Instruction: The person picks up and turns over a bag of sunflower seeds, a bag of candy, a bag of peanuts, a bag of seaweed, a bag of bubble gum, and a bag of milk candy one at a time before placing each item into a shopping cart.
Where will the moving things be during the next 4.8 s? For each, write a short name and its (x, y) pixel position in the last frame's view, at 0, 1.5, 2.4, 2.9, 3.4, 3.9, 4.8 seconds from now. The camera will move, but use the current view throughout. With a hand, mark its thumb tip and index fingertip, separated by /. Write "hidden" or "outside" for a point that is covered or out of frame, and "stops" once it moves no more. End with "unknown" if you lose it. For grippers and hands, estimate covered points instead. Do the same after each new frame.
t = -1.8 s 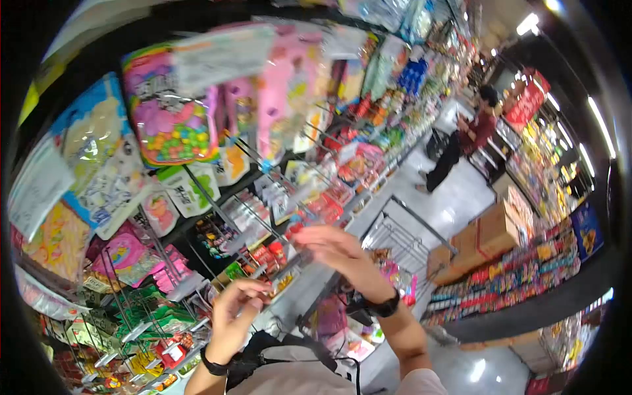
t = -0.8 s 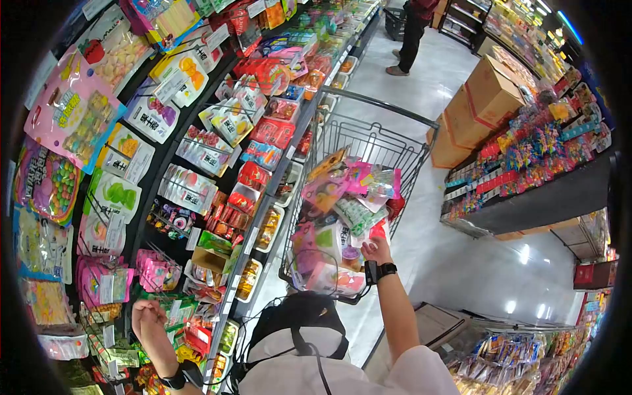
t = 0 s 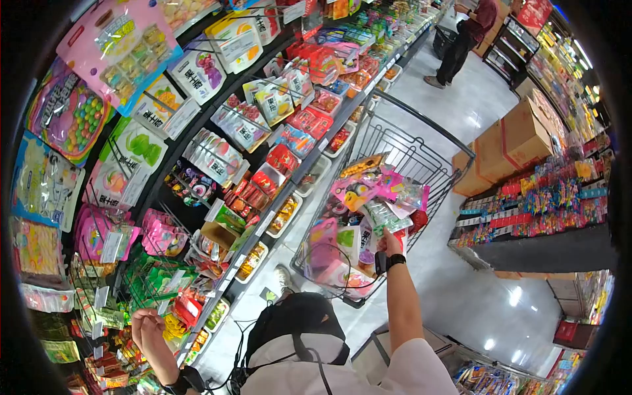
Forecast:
green and white milk candy bag: (386, 217) (130, 383) (140, 392) outside outside outside outside
left hand: (147, 317)/(150, 315) outside outside outside outside outside outside
right hand: (385, 225)/(385, 237) outside outside outside outside outside outside

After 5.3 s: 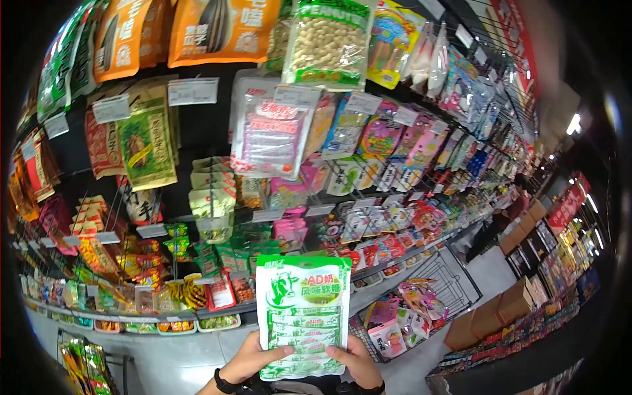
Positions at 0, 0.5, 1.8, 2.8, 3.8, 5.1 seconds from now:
green and white milk candy bag: (302, 317) (286, 311) (302, 311) (276, 303) (312, 297) (296, 309)
left hand: (291, 348)/(293, 331) (276, 345)/(276, 326) (289, 343)/(289, 324) (273, 338)/(269, 317) (271, 342)/(263, 323) (277, 370)/(275, 346)
right hand: (329, 349)/(322, 337) (314, 342)/(306, 331) (325, 343)/(317, 332) (323, 333)/(324, 314) (326, 337)/(328, 313) (320, 350)/(315, 327)

